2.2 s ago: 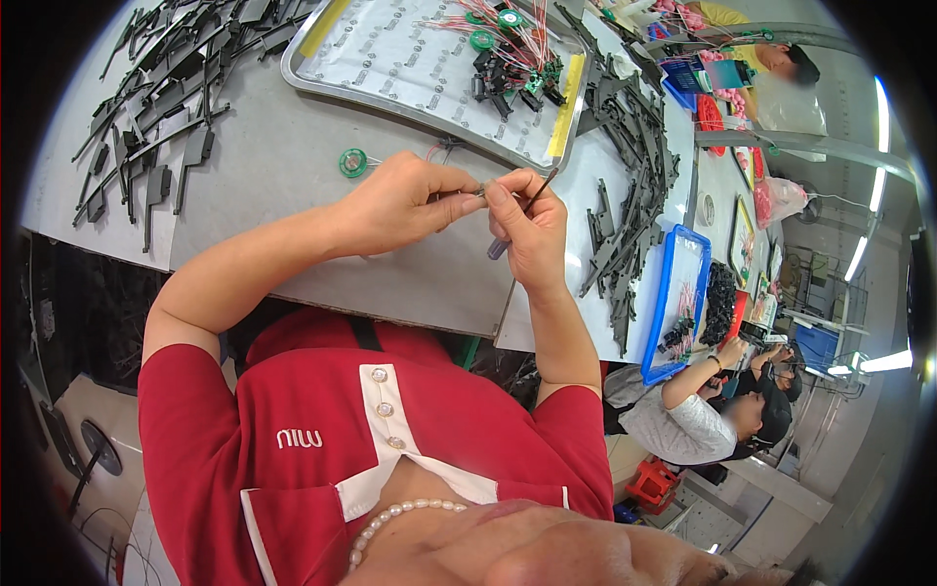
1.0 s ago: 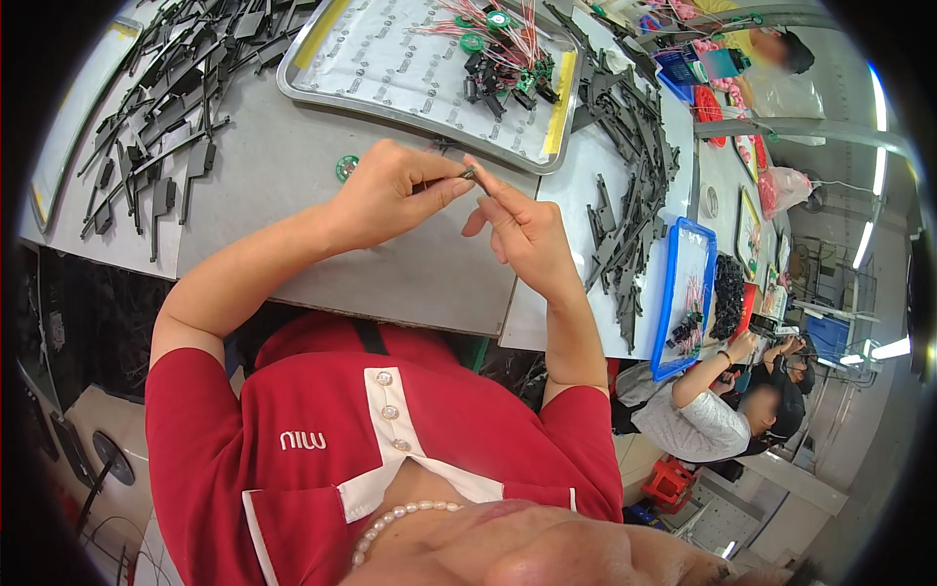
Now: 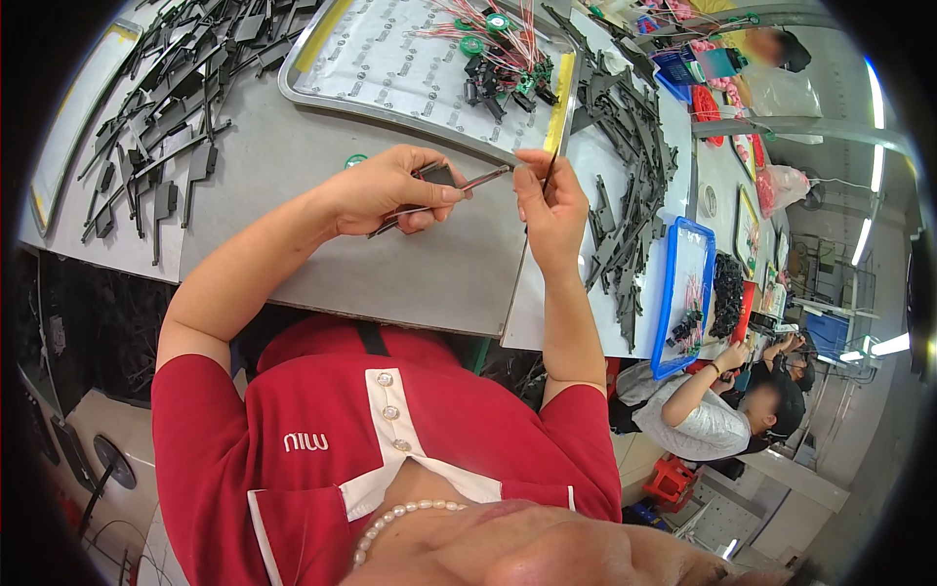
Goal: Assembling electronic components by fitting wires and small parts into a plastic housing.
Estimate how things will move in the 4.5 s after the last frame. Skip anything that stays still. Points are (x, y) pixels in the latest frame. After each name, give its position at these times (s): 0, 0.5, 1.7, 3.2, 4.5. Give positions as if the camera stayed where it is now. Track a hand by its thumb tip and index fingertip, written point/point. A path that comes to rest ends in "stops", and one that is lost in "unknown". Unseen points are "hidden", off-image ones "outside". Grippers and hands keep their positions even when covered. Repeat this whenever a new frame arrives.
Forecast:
blue-handled screwdriver: (546, 182) hidden (556, 189) (498, 192) (571, 361)
black plastic rod with rectangular tab: (436, 185) (434, 188) (432, 180) (449, 118) (421, 100)
red-and-white wire harness with green board: (403, 208) (402, 212) (401, 206) (414, 180) (419, 178)
left hand: (460, 194)/(463, 192) (451, 200)/(458, 195) (445, 190)/(452, 185) (444, 127)/(458, 111) (443, 97)/(458, 104)
right hand: (514, 171)/(511, 165) (480, 202)/(475, 189) (504, 198)/(476, 166) (459, 184)/(467, 157) (658, 337)/(560, 268)

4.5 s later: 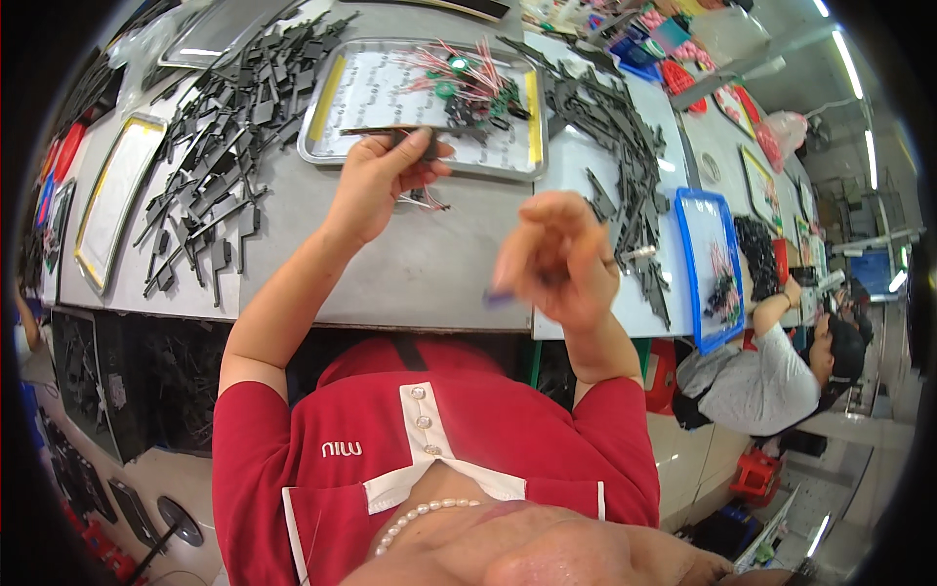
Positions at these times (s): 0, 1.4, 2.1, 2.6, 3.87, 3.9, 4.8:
blue-handled screwdriver: (539, 281) (603, 256) (518, 218) (521, 222) (525, 205) stops
black plastic rod with rectangular tab: (404, 139) (375, 152) (415, 165) (414, 176) (415, 184) (414, 182) (408, 188)
red-and-white wire harness with green board: (419, 198) (400, 239) (419, 234) (419, 231) (427, 231) (427, 230) (433, 222)
long black plastic housing cover: hidden (588, 217) (433, 190) (428, 197) (415, 206) (413, 204) (405, 211)
left hand: (418, 132)/(434, 135) (395, 148)/(405, 143) (428, 180)/(440, 159) (426, 187)/(440, 165) (415, 198)/(434, 174) stops
right hand: (606, 240)/(508, 212) (600, 251)/(607, 247) (481, 190)/(480, 170) (480, 194)/(481, 175) (478, 199)/(493, 185) stops

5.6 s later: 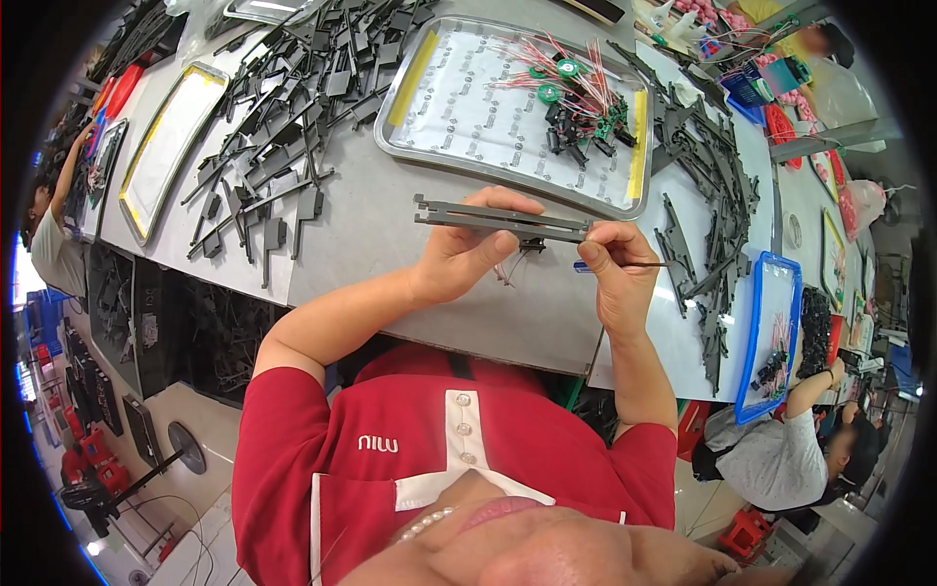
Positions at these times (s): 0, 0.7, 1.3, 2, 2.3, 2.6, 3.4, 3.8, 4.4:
blue-handled screwdriver: (621, 265) (625, 267) (627, 270) (609, 262) (607, 262) (545, 276) (600, 238) (561, 261) hidden
black plastic rod with rectangular tab: (502, 215) (506, 217) (508, 214) (506, 221) (507, 224) (507, 246) (556, 225) (530, 232) (513, 229)
red-and-white wire harness with green board: (512, 264) (521, 265) (522, 264) (521, 267) (515, 269) (470, 232) (496, 265) (482, 275) (476, 276)
long black plastic housing cover: (504, 227) (505, 230) (508, 227) (506, 232) (506, 234) (505, 255) (569, 227) (537, 237) (518, 234)
left hand: (513, 241)/(533, 208) (505, 241)/(531, 207) (503, 235)/(526, 202) (508, 240)/(527, 215) (511, 240)/(530, 220) (520, 262)/(525, 255) (532, 228)/(538, 245) (530, 230)/(537, 217) (502, 213)/(510, 196)
right hand: (581, 247)/(595, 238) (573, 248)/(596, 236) (574, 251)/(595, 243) (563, 253)/(569, 228) (563, 255)/(575, 231) (500, 267)/(506, 221) (571, 213)/(555, 216) (524, 254)/(537, 236) (531, 251)/(542, 237)

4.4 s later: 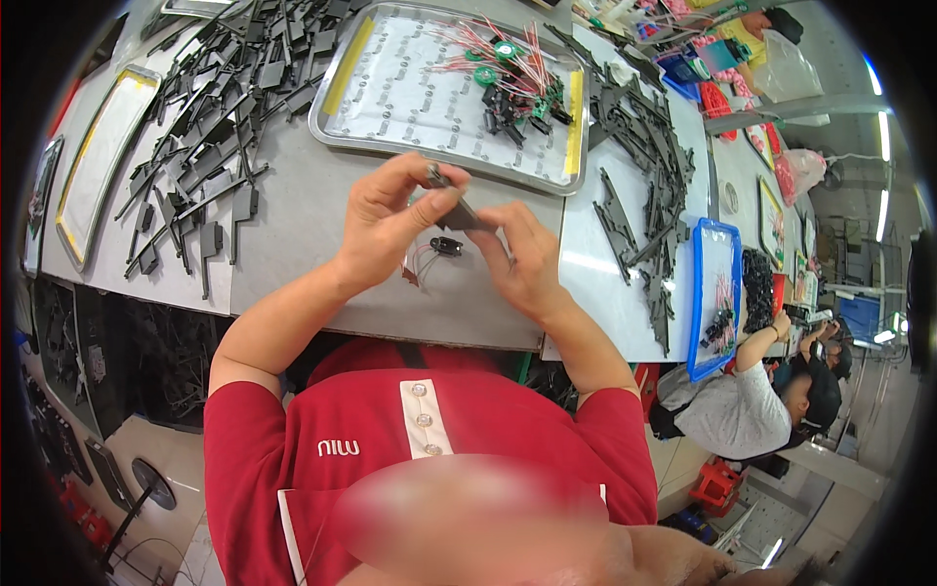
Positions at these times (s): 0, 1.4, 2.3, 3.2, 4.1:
blue-handled screwdriver: hidden hidden (575, 210) hidden outside
black plastic rod with rectangular tab: (457, 209) (335, 93) (103, 169) (104, 184) (104, 184)
red-and-white wire harness with green board: (423, 261) (351, 200) (82, 177) (81, 205) (81, 205)
long black plastic housing cover: (463, 214) (346, 85) (107, 167) (108, 185) (108, 185)
left hand: (444, 195)/(452, 177) (320, 86)/(342, 45) (106, 178)/(96, 182) outside outside
right hand: (473, 232)/(483, 216) (504, 237)/(514, 194) (583, 162)/(568, 145) outside outside

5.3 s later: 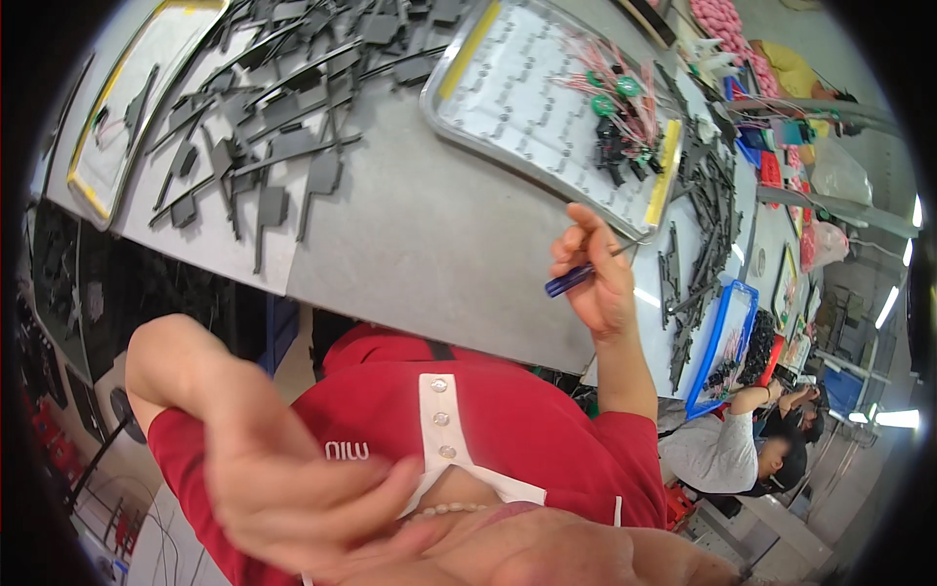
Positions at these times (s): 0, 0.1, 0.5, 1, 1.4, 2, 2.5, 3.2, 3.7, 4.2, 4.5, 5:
blue-handled screwdriver: (590, 270) (605, 273) (595, 269) (588, 274) (689, 172) (661, 217) (622, 273) (683, 205) (671, 268) (670, 304) (677, 304) (660, 300)
black plastic rod with rectangular tab: hidden hidden hidden (282, 11) (558, 149) (539, 158) (523, 132) (561, 198) (575, 227) (609, 250) (608, 276) (562, 286)
red-and-white wire harness with green board: hidden hidden hidden hidden hidden (670, 111) (551, 253) (547, 297) (541, 305) (535, 314) (531, 312) (523, 321)
left hand: (384, 514)/(397, 516) (333, 551)/(345, 550) (267, 85)/(275, 54) (279, 22)/(279, 11) (560, 149)/(562, 128) (561, 145)/(560, 146) (560, 137)/(559, 104) (591, 234)/(591, 206) (592, 216)/(598, 222) (647, 242)/(656, 237) (638, 257)/(651, 259) (610, 268)/(614, 279)
right hand: (610, 236)/(578, 208) (606, 246)/(575, 224) (569, 257)/(551, 241) (555, 267)/(539, 256) (654, 165)/(662, 154) (714, 113)/(722, 107) (573, 263)/(597, 233) (631, 179)/(629, 154) (636, 237)/(632, 223) (635, 274)/(635, 262) (649, 268)/(652, 263) (632, 266)/(638, 263)

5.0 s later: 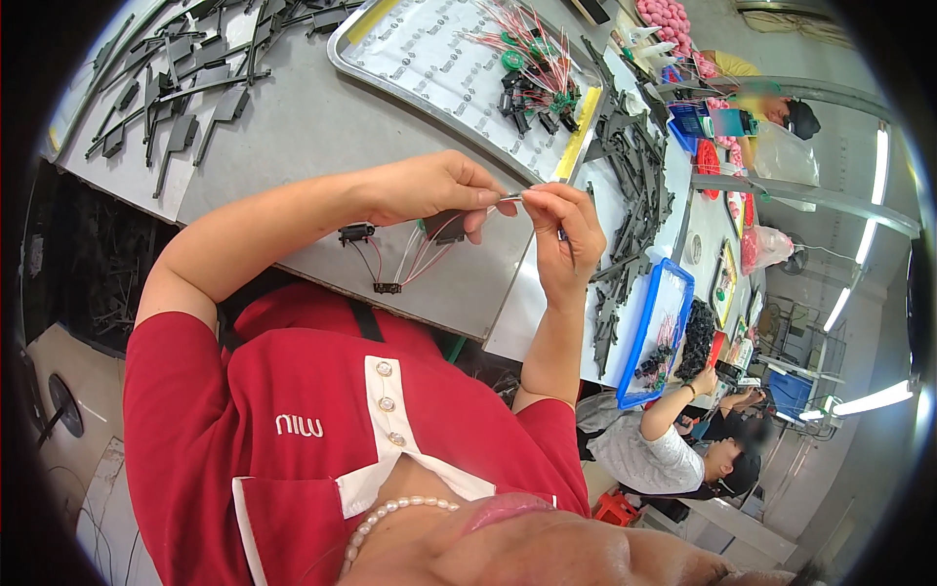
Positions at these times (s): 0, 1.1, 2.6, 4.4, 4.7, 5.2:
blue-handled screwdriver: (564, 236) (552, 266) (523, 281) (547, 240) (541, 230) (527, 226)
black plastic rod with rectangular tab: (447, 221) (429, 232) (419, 240) (427, 236) (429, 230) (431, 221)
red-and-white wire harness with green board: (403, 261) (388, 271) (380, 277) stops
left hand: (499, 197)/(509, 218) (487, 208)/(489, 236) (483, 217)/(478, 248) (484, 214)/(479, 233) (482, 213)/(474, 226) (484, 206)/(487, 213)
right hand: (529, 201)/(533, 193) (504, 219)/(506, 207) (513, 228)/(506, 216) (503, 219)/(500, 207) (503, 210)/(502, 208) (508, 196)/(495, 192)

